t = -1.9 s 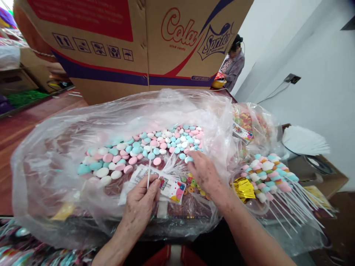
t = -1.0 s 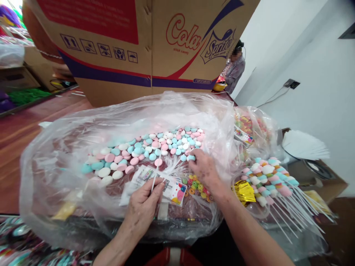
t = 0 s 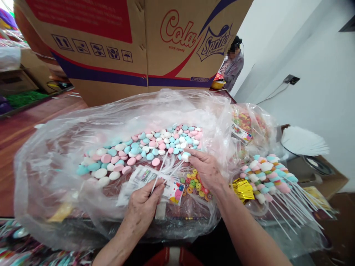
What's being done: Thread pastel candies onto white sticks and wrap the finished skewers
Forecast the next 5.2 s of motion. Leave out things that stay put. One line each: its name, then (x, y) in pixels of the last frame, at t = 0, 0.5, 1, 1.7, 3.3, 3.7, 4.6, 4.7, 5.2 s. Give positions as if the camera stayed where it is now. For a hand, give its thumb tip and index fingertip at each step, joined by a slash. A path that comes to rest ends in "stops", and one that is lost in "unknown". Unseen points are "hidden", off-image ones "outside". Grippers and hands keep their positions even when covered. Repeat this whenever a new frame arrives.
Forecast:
white stick: (159, 174) (156, 174) (154, 174) (158, 171) (160, 182) (159, 181) (152, 176) stops
blue and white candy pair: (186, 156) (178, 163) (167, 172) (168, 173) (173, 178) (172, 178) (166, 173) stops
green ring candy: hidden hidden hidden hidden (190, 163) (189, 162) (173, 166) stops
right hand: (187, 157)/(184, 150) (181, 166)/(173, 156) (194, 159)/(190, 160) (191, 176)/(187, 176) (191, 165)/(188, 160) (191, 164)/(190, 158) (192, 158)/(186, 156) (191, 157)/(186, 155) (183, 157)/(178, 157)

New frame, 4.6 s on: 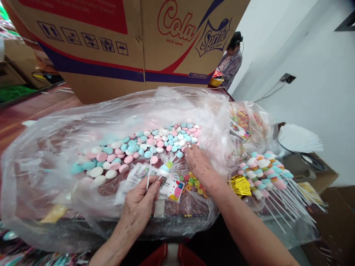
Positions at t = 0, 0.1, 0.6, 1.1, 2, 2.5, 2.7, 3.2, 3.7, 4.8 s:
white stick: (150, 174) (149, 174) (150, 174) (156, 170) (156, 170) (152, 171) (151, 171) (154, 170) (154, 169) (157, 173)
pink and blue candy pair: hidden hidden (181, 149) (185, 150) (178, 155) (170, 161) (170, 161) (173, 162) (173, 162) (174, 166)
right hand: (190, 155)/(184, 153) (190, 155)/(184, 153) (181, 155)/(176, 155) (187, 149)/(188, 147) (181, 158)/(176, 152) (184, 159)/(177, 152) (201, 159)/(197, 161) (197, 160)/(192, 161) (196, 169)/(191, 171) (185, 168)/(173, 163)

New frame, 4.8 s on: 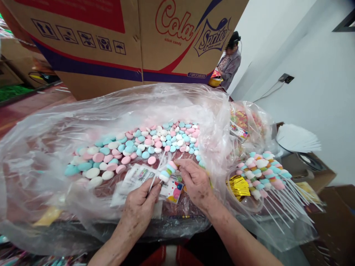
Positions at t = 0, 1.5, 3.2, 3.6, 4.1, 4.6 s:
white stick: (167, 173) (166, 169) (161, 168) (163, 168) (166, 170) (167, 170)
white stick: (155, 174) (150, 173) (144, 175) (146, 175) (151, 171) (152, 172)
blue and white candy pair: (165, 176) (162, 173) (158, 172) (159, 172) (162, 174) (162, 174)
green ring candy: (168, 171) (166, 167) (161, 167) (164, 168) (167, 170) (167, 170)
pink and blue candy pair: (171, 167) (170, 162) (165, 162) (167, 162) (171, 165) (171, 165)
right hand: (183, 169)/(171, 164) (188, 155)/(184, 158) (174, 157)/(170, 155) (183, 150)/(186, 147) (183, 152)/(184, 148) (183, 153)/(182, 150)

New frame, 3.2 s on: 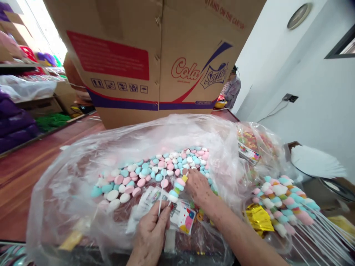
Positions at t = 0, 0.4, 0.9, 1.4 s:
white stick: (161, 198) (163, 198) (167, 194) (167, 195)
yellow ring candy: (185, 178) (188, 179) (191, 182) (191, 182)
left hand: (172, 205)/(172, 217) (174, 206)/(174, 213) (175, 207)/(176, 211) (174, 209)/(174, 209)
right hand: (188, 179)/(183, 176) (198, 173)/(200, 170) (198, 175)/(198, 171) (198, 176)/(196, 172)

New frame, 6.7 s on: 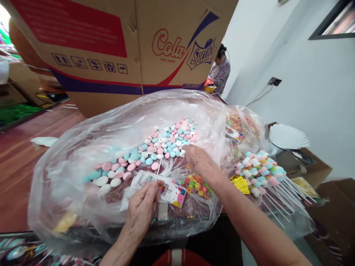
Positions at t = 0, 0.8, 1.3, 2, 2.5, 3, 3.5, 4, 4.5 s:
white stick: hidden (162, 176) (164, 174) (165, 173) (172, 174) (171, 173) (168, 175) (168, 172) (169, 172)
blue and white candy pair: hidden hidden (177, 166) (175, 166) (182, 157) (180, 159) (173, 165) (166, 176) (167, 175)
right hand: (189, 156)/(181, 153) (179, 158)/(175, 156) (182, 167)/(176, 169) (180, 168)/(175, 167) (182, 158)/(184, 155) (180, 161)/(180, 156) (178, 167)/(172, 162) (178, 168)/(170, 160) (192, 165)/(189, 168)

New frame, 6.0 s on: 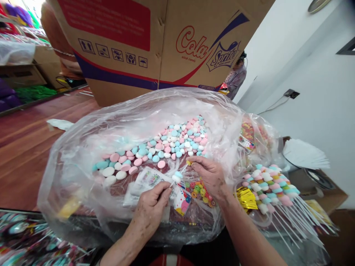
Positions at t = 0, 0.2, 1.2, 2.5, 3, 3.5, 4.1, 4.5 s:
white stick: (179, 174) (180, 175) (173, 182) (170, 167) (174, 171) (176, 173) stops
blue and white candy pair: (177, 177) (178, 177) (176, 178) (168, 171) (172, 173) (175, 174) stops
orange-yellow ring candy: (189, 163) (189, 165) hidden (171, 165) (176, 168) (179, 169) stops
left hand: (171, 189)/(173, 192) (172, 190)/(174, 193) (170, 189)/(172, 191) (164, 183)/(165, 192) (168, 186)/(169, 190) (169, 186)/(171, 189) stops
right hand: (192, 165)/(188, 161) (193, 165)/(188, 162) (185, 181)/(173, 172) (176, 159)/(170, 157) (184, 161)/(184, 156) (189, 158)/(187, 155) (188, 159)/(186, 156) (191, 157)/(191, 152)

